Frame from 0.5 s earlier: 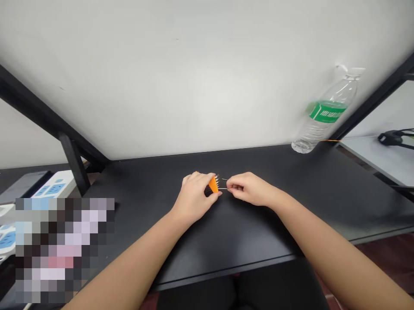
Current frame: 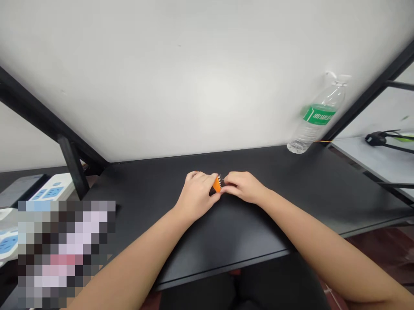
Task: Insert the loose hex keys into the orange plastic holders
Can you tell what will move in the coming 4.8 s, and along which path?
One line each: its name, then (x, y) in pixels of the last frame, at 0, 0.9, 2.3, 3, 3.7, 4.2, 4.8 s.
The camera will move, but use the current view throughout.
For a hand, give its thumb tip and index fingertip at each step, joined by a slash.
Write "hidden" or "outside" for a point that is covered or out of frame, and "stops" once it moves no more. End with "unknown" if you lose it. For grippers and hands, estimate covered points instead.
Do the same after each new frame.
orange holder with hex keys: (217, 185) (212, 180) (211, 179) (214, 182) stops
left hand: (219, 191)/(220, 180) (214, 185)/(215, 173) (214, 183)/(214, 173) (218, 188)/(217, 177) (217, 188)/(216, 176) (219, 189)/(217, 177) (219, 190)/(217, 179)

